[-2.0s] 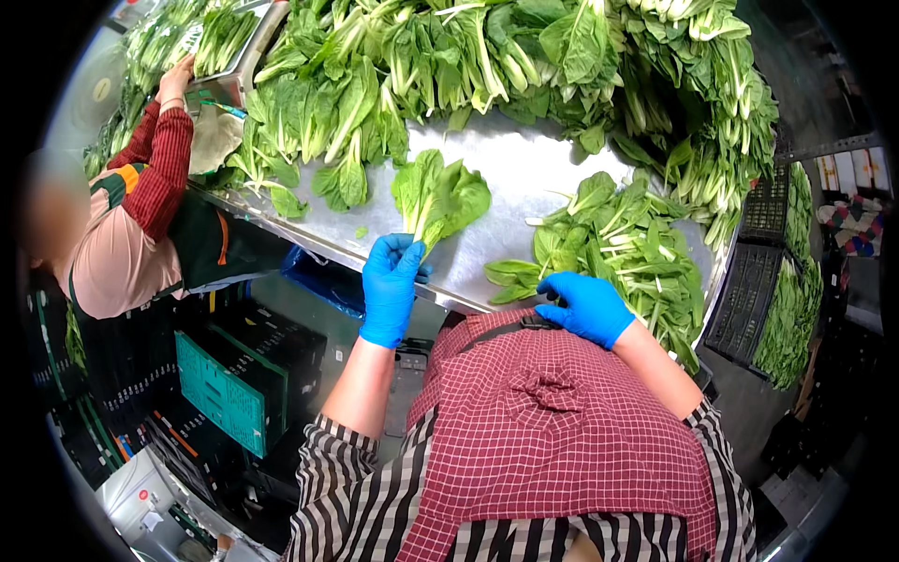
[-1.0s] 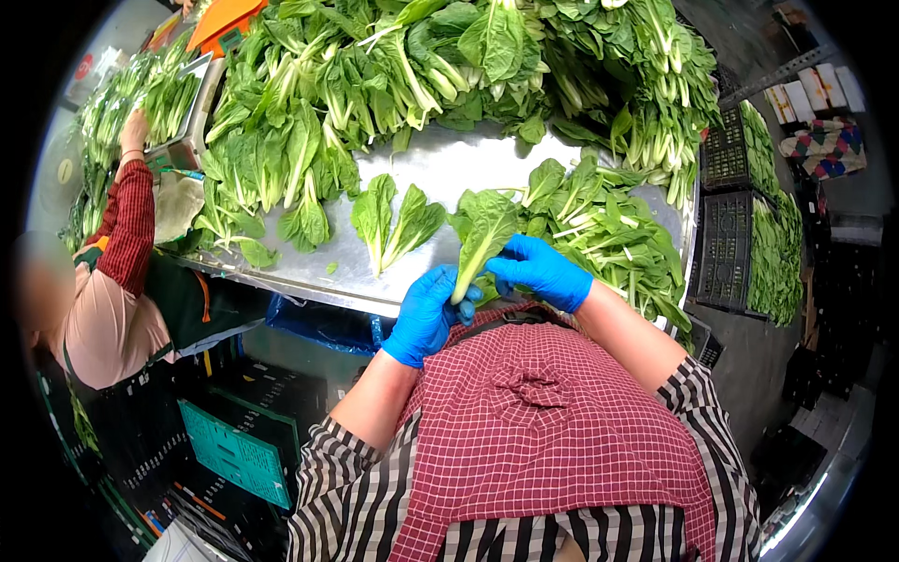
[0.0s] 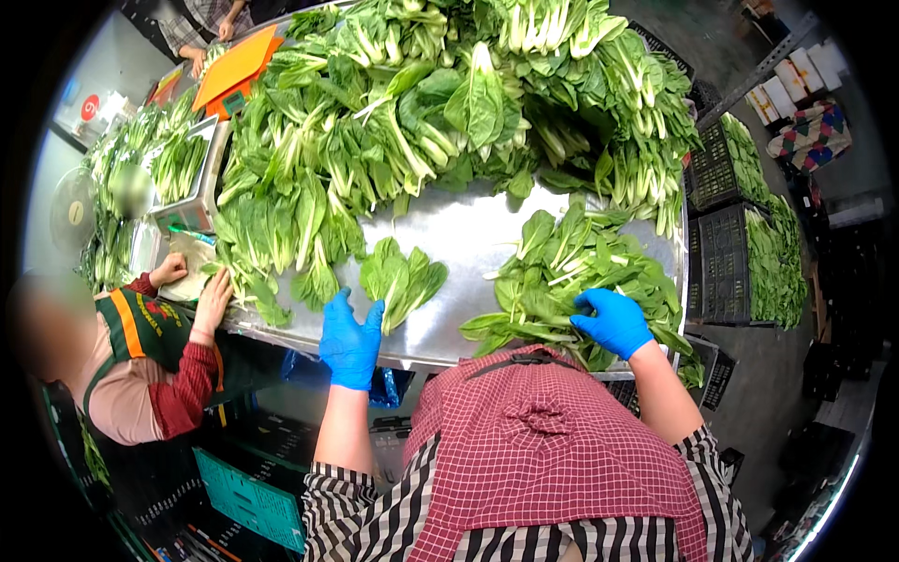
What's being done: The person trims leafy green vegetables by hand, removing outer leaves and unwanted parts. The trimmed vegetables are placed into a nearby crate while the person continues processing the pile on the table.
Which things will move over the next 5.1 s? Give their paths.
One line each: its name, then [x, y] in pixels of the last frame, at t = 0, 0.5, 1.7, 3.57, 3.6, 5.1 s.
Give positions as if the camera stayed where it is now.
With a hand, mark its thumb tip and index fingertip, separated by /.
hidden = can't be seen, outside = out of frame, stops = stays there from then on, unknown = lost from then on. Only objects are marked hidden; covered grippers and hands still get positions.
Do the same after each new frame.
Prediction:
broad-leafed bok choy bunch: [480, 98] [480, 91] [493, 237] [494, 238] [493, 239] [480, 220]
slender bok choy stalk: hidden hidden hidden [619, 171] [619, 171] [571, 198]
left hand: [382, 305]/[353, 292] [491, 117]/[459, 104] [522, 286]/[516, 265] [517, 269]/[519, 263] [517, 269]/[519, 261] [502, 251]/[508, 240]
right hand: [575, 319]/[582, 305] [538, 329]/[536, 312] [534, 293]/[531, 276] [603, 191]/[605, 198] [604, 188]/[604, 194] [579, 238]/[587, 240]

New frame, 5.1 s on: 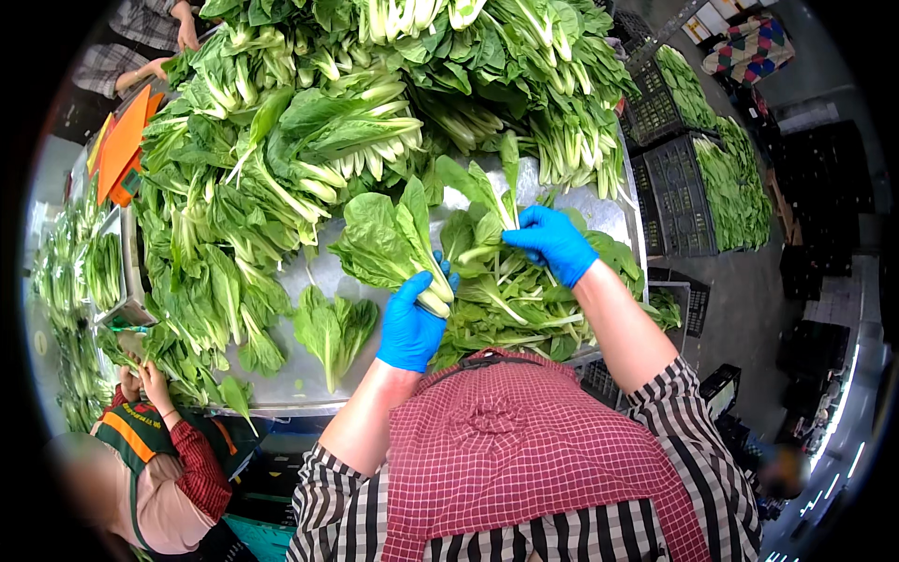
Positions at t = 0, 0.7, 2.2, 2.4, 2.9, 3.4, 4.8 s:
broad-leafed bok choy bunch: [389, 247] [418, 270] [380, 289] [346, 305] [357, 333] [360, 324] hidden
slender bok choy stalk: [487, 190] [452, 256] hidden hidden hidden hidden hidden
large bunch of bok choy: hidden hidden hidden hidden [355, 131] [355, 131] [355, 225]
pile of loose green leaves: [531, 288] [531, 288] [531, 288] [540, 283] [542, 280] [511, 285] [511, 285]
left hand: [422, 275]/[428, 255] [454, 301]/[449, 281] [395, 310]/[404, 296] [375, 340]/[365, 315] [358, 371]/[318, 349] [381, 320]/[359, 290] [388, 231]/[382, 210]
right hand: [506, 234]/[516, 232] [469, 318]/[479, 307] [452, 326]/[447, 296] [456, 294]/[444, 262] [485, 305]/[474, 275] [428, 168]/[430, 127] [410, 141]/[413, 121]

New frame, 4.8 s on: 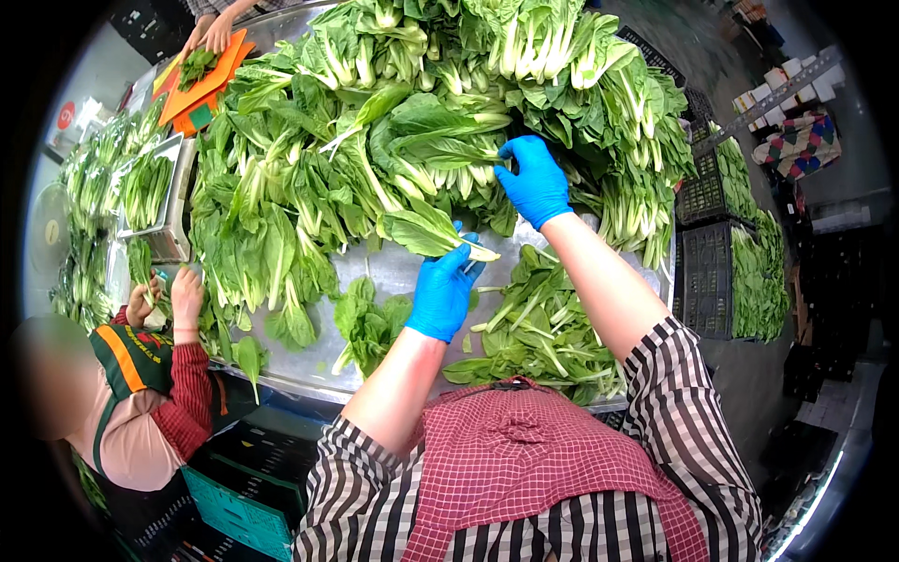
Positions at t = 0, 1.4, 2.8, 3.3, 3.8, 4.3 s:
large bunch of bok choy: [428, 233] [441, 260] [465, 280] [473, 297] [472, 306] [423, 281]
handful of bok choy stalks: [447, 140] [434, 122] [529, 260] [528, 289] stops
left hand: [461, 248]/[457, 227] [459, 272]/[462, 266] [479, 299]/[477, 284] [478, 325]/[483, 307] [482, 328]/[483, 310] [433, 302]/[438, 292]
right hand: [498, 172]/[506, 154] [467, 132]/[499, 89] [528, 306]/[531, 311] [500, 347]/[509, 333] [503, 359]/[512, 341] [521, 344]/[528, 325]

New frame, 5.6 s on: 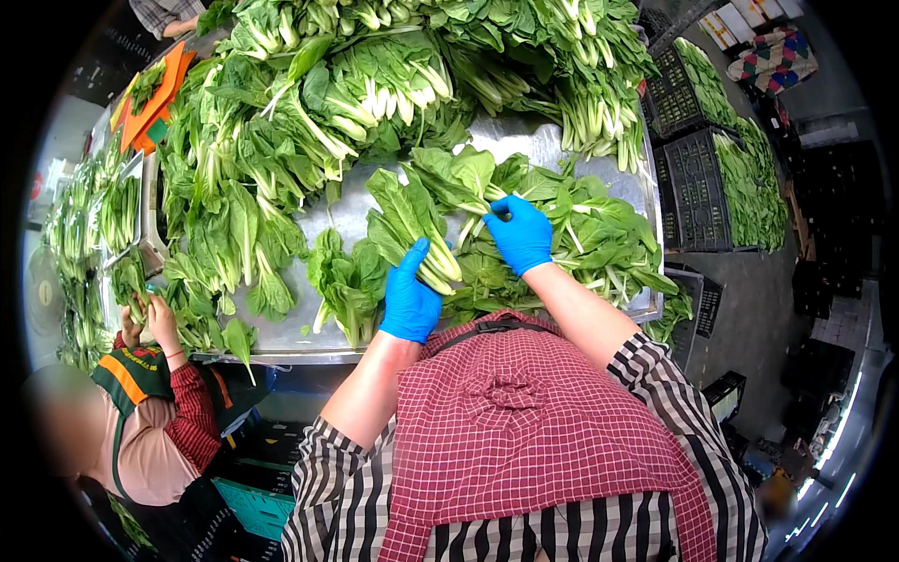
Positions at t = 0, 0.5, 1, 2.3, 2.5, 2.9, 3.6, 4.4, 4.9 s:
large bunch of bok choy: [412, 226] [410, 224] [380, 217] [446, 207] [440, 207] [426, 211] [445, 207] [426, 204] [423, 208]
left hand: [418, 242]/[424, 233] [417, 239]/[423, 230] [388, 235]/[398, 222] [461, 244]/[467, 230] [476, 257]/[479, 236] [460, 243]/[475, 229] [468, 251]/[462, 223] [436, 233]/[443, 223] [433, 231]/[440, 222]
right hand: [485, 219]/[496, 204] [477, 223]/[486, 204] [523, 201]/[524, 201] [494, 266]/[493, 259] [488, 275]/[486, 272] [486, 272]/[483, 256] [497, 250]/[498, 244] [481, 272]/[473, 264] [483, 263]/[477, 252]

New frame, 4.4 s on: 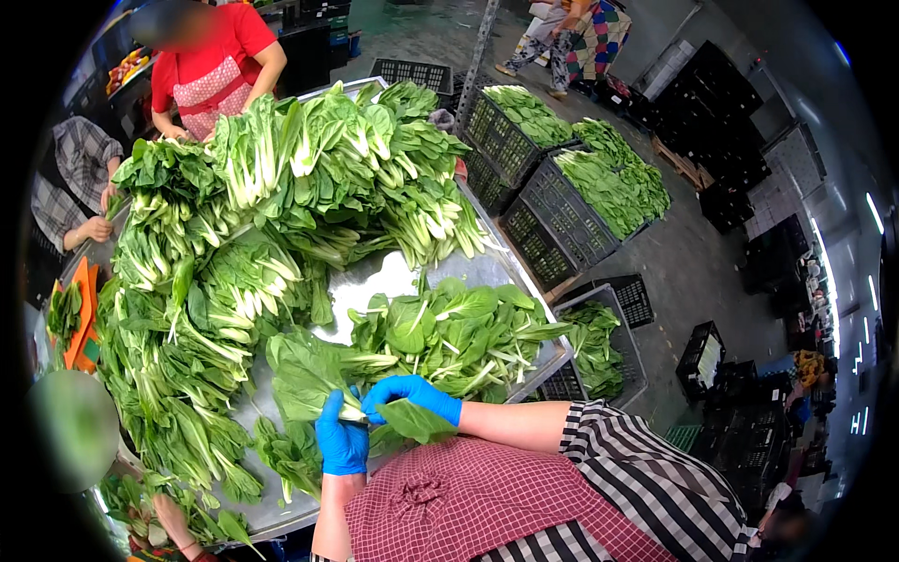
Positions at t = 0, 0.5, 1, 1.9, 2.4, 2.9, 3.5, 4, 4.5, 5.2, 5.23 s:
large bunch of bok choy: [315, 377] [314, 379] [324, 385] [305, 380] [286, 393] [319, 378] [319, 382] [319, 374] [325, 369] [310, 367] [310, 367]
left hand: [335, 395]/[339, 382] [333, 393]/[337, 382] [353, 408]/[350, 394] [334, 404]/[330, 392] [312, 406]/[315, 397] [352, 396]/[349, 384] [353, 396]/[340, 381] [360, 393]/[339, 379] [369, 393]/[345, 378] [335, 386]/[334, 373] [336, 386]/[335, 372]
right hand: [377, 414]/[370, 409] [377, 405]/[371, 397] [390, 364]/[390, 344] [377, 353]/[388, 359] [388, 365]/[387, 367] [377, 404]/[378, 392] [379, 396]/[380, 386] [378, 408]/[377, 381] [382, 404]/[380, 376] [373, 387]/[371, 379] [373, 390]/[370, 381]

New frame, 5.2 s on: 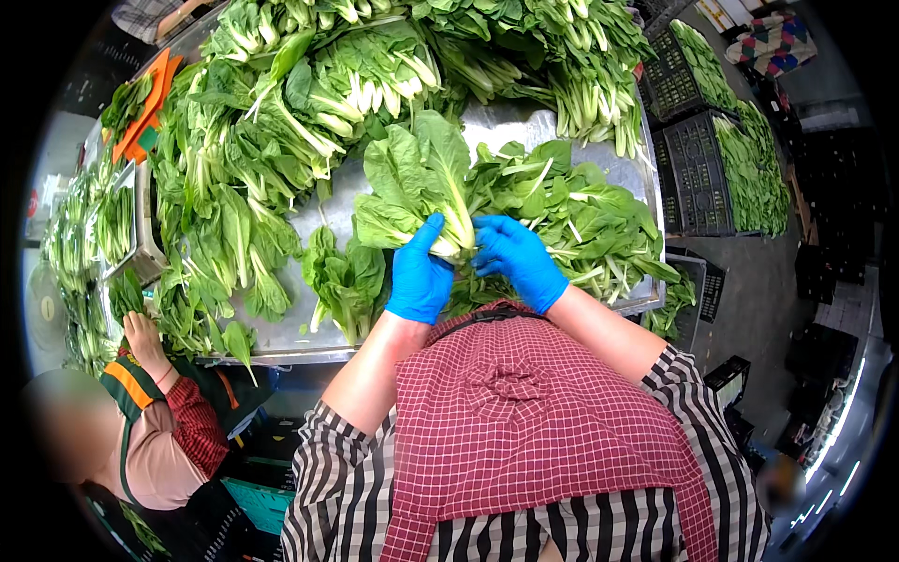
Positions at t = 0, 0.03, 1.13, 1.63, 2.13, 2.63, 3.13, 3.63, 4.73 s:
small bunch of bok choy: [344, 284] [344, 284] [344, 284] [344, 284] [339, 286] [335, 287] [329, 279] [365, 274] [365, 274]
large bunch of bok choy: [416, 185] [417, 185] [411, 195] [405, 212] [310, 230] [382, 293] [371, 281] [401, 275] [401, 275]
pile of loose green leaves: [573, 221] [573, 221] [573, 221] [573, 221] [573, 221] [573, 221] [573, 221] [582, 230] [612, 173]
left hand: [434, 218]/[437, 203] [436, 218]/[438, 203] [423, 230]/[443, 211] [417, 260]/[435, 223] [341, 279]/[342, 248] [394, 335]/[369, 307] [383, 333]/[325, 301] [516, 296]/[539, 213] [574, 260]/[580, 184]
right hand: [479, 235]/[476, 226] [477, 238]/[475, 228] [474, 262]/[478, 249] [478, 275]/[473, 272] [474, 281]/[478, 289] [463, 304]/[458, 268] [483, 313]/[467, 299] [639, 237]/[652, 228] [566, 212]/[584, 194]

